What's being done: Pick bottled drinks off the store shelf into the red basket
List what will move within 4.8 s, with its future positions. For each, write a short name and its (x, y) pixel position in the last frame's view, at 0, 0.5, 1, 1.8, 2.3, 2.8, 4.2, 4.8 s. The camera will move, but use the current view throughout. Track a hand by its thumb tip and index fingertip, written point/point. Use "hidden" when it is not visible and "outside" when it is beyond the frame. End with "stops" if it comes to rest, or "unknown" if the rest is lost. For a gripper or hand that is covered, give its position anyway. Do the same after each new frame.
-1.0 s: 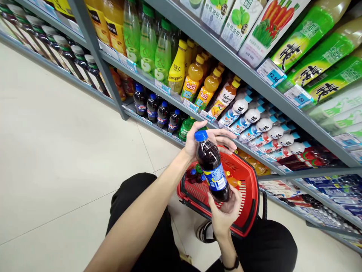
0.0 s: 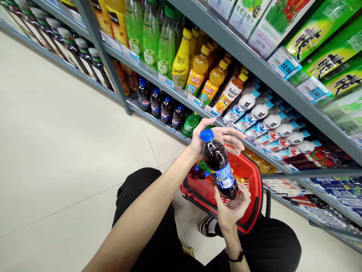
Pepsi bottle with blue and yellow lemon label: (220, 166) (222, 167) (223, 168) (227, 174) (231, 174) (228, 170) hidden (207, 190)
left hand: (214, 115)/(239, 134) (220, 121)/(241, 136) (226, 133)/(235, 136) (236, 142)/(241, 131) (237, 141)/(237, 135) (239, 146)/(226, 153) (217, 183)/(216, 179) (207, 171)/(208, 164)
right hand: (218, 188)/(238, 186) (217, 193)/(236, 182) (231, 194)/(221, 182) (223, 205)/(211, 214) (231, 214)/(216, 219) (224, 194)/(230, 183) (251, 200)/(248, 199) unknown

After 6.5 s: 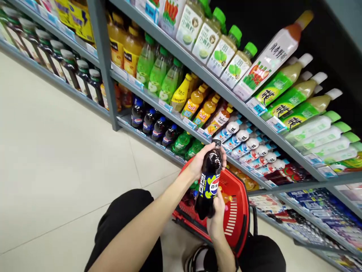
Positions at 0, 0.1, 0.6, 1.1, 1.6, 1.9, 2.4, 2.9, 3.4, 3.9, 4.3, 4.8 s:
Pepsi bottle with black and green lime label: (209, 180) (208, 179) (212, 177) (215, 180) (216, 182) (218, 185) (219, 190) (223, 197) (227, 209) (213, 208) (206, 209) (206, 209)
left hand: (215, 144)/(225, 152) (214, 143)/(223, 152) (208, 137)/(228, 150) (210, 140)/(229, 153) (213, 143)/(234, 157) (216, 147)/(234, 161) (223, 160)/(243, 171) (247, 202)/(245, 188) (231, 217)/(230, 197) (207, 185)/(201, 179) (207, 182)/(201, 175) (202, 186)/(198, 176)
right hand: (213, 196)/(208, 186) (216, 198)/(198, 195) (209, 208)/(220, 195) (211, 205)/(230, 201) (210, 210)/(224, 199) (217, 218)/(214, 200) (221, 213)/(196, 219) (240, 195)/(235, 197) (230, 209)/(233, 209) (211, 206)/(214, 205) (208, 207)/(211, 203) (241, 127)/(240, 131)

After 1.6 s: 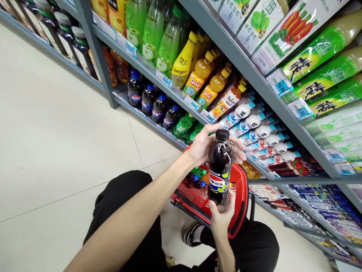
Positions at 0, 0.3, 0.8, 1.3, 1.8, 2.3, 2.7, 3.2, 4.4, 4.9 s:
Pepsi bottle with black and green lime label: (219, 172) (221, 176) (223, 182) (224, 187) (227, 197) (211, 192) (204, 193) stops
left hand: (220, 124)/(244, 144) (223, 130)/(244, 149) (233, 147)/(255, 162) (253, 195)/(250, 179) (230, 206)/(231, 185) (207, 171)/(201, 165) (208, 169)/(202, 161) (202, 172)/(199, 162) (198, 171)/(198, 160) (195, 157)/(196, 155)
right hand: (210, 198)/(224, 187) (216, 208)/(214, 187) (220, 202)/(194, 206) (242, 185)/(236, 186) (230, 197)/(233, 197) (210, 190)/(213, 189) (207, 190)/(210, 187) (255, 109)/(253, 114) unknown

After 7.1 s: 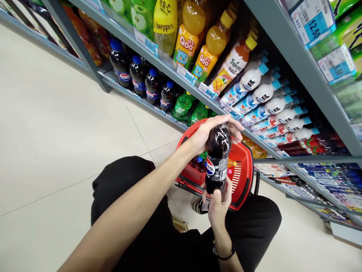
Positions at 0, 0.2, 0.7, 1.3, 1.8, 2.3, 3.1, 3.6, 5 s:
Pepsi bottle with black label and black cap: (217, 160) (217, 162) (221, 161) (221, 160) (225, 158) (225, 155) (228, 153) (237, 175) (215, 174)
left hand: (231, 116)/(241, 131) (232, 117)/(237, 130) (231, 120)/(234, 130) (232, 121)/(234, 130) (230, 117)/(236, 123) (224, 112)/(233, 121) (241, 129)/(238, 130) (231, 181)/(237, 164) (213, 171)/(209, 165)
right hand: (215, 187)/(222, 175) (223, 190)/(217, 176) (226, 183)/(202, 189) (218, 198)/(215, 209) (242, 182)/(227, 178) (222, 185)/(246, 176) (240, 181)/(232, 171) (249, 179)/(246, 169) (216, 176)/(220, 173)

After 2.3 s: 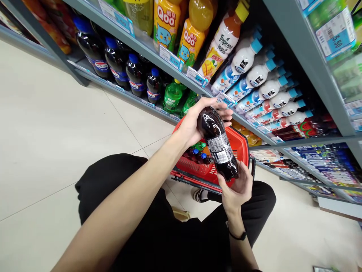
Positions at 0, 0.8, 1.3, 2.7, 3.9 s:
Pepsi bottle with black label and black cap: (218, 144) (221, 142) (232, 164) (211, 164) hidden
left hand: (215, 97)/(226, 107) (235, 115)/(232, 117) (228, 170)/(233, 153) (209, 161)/(205, 156) (196, 159)/(199, 148)
right hand: (218, 174)/(242, 164) (236, 170)/(228, 160) (245, 166)/(241, 157) (213, 166)/(217, 163) unknown

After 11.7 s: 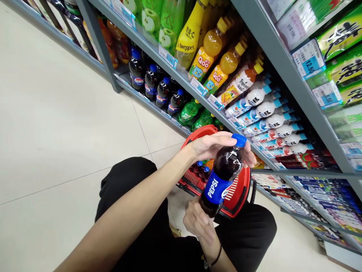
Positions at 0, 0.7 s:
Pepsi bottle with plain blue label and blue cap: (221, 180) (227, 171)
left hand: (238, 142)/(248, 155) (243, 174)/(240, 167)
right hand: (207, 209)/(200, 223) (205, 193)/(198, 202)

